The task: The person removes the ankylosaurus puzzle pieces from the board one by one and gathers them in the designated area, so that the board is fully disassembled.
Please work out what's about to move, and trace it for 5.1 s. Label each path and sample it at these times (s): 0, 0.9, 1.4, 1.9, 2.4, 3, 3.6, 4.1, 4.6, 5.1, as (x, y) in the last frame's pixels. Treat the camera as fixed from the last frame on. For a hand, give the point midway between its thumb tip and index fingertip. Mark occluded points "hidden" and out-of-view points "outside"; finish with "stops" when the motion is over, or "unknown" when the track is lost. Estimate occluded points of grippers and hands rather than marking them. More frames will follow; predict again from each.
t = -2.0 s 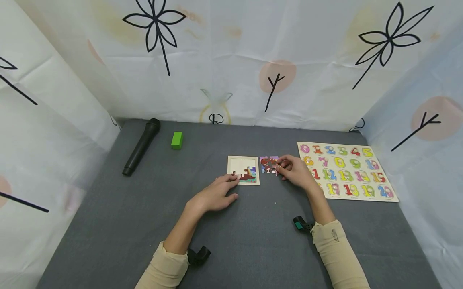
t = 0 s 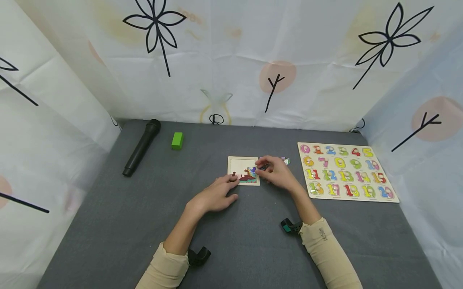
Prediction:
purple and blue edge puzzle piece: (252, 171) (252, 170) (252, 170) (253, 170) (252, 171) (253, 168) (273, 164) (289, 166) stops
right hand: (255, 169) (246, 172) (246, 171) (248, 171) (249, 174) (248, 170) (267, 167) (284, 167) (285, 170) (285, 171)

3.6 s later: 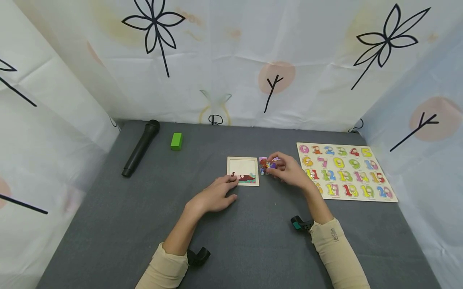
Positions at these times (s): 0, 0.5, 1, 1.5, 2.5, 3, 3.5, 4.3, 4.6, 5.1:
purple and blue edge puzzle piece: (272, 165) (288, 166) (288, 169) stops
teal corner puzzle piece with red tail: (234, 175) (234, 175) (234, 175) (234, 175) (234, 175) (234, 175) (234, 175) (234, 177) (239, 175) (254, 175)
right hand: (267, 167) (283, 167) (285, 171) (284, 171) (267, 171) (246, 171) (234, 174) (233, 174) (239, 170) (255, 171)

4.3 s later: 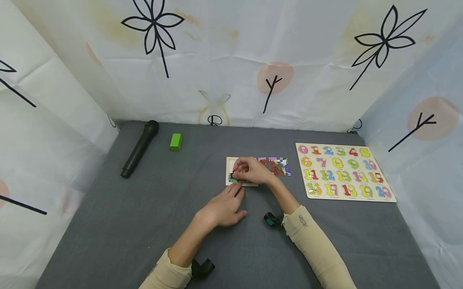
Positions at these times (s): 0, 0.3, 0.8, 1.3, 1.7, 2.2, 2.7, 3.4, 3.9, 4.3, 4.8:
teal corner puzzle piece with red tail: (233, 177) (238, 176) (254, 175) (264, 179) (265, 181) stops
right hand: (233, 174) (238, 171) (254, 172) (264, 176) (264, 178) (263, 178) (264, 179) (259, 176) (248, 174) (239, 174) (237, 179)

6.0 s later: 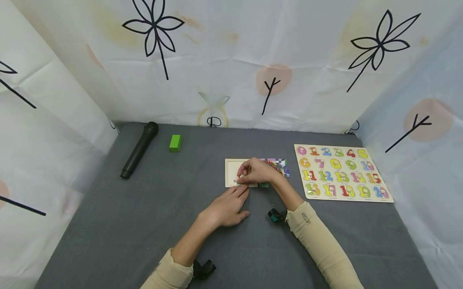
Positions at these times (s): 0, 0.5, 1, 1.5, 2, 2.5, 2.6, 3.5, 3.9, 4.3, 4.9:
red and teal edge puzzle piece: (239, 181) (239, 181) (241, 178) (251, 178) (268, 178) (275, 181) (275, 182) (276, 182) (276, 182) hidden hidden
left hand: (248, 203) (248, 203) (249, 203) (249, 202) (248, 201) (249, 200) (249, 200) (246, 192) (237, 186) (231, 183) (229, 181)
right hand: (237, 180) (238, 181) (239, 176) (250, 176) (267, 176) (273, 180) (273, 181) (273, 182) (272, 181) (258, 181) (247, 180)

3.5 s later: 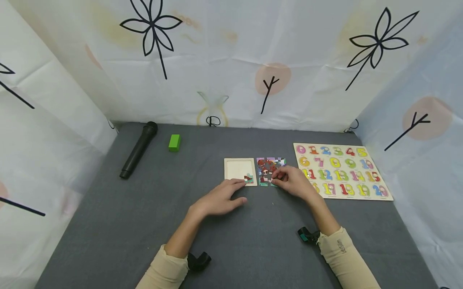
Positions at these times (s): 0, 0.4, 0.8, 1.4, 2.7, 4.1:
teal corner puzzle piece with red patch: (249, 179) (249, 179) (249, 179) (248, 179) (252, 180) (287, 182)
left hand: (246, 191) (236, 185) (230, 182) stops
right hand: (273, 181) (271, 180) (258, 180) (246, 180) (252, 177) (287, 181)

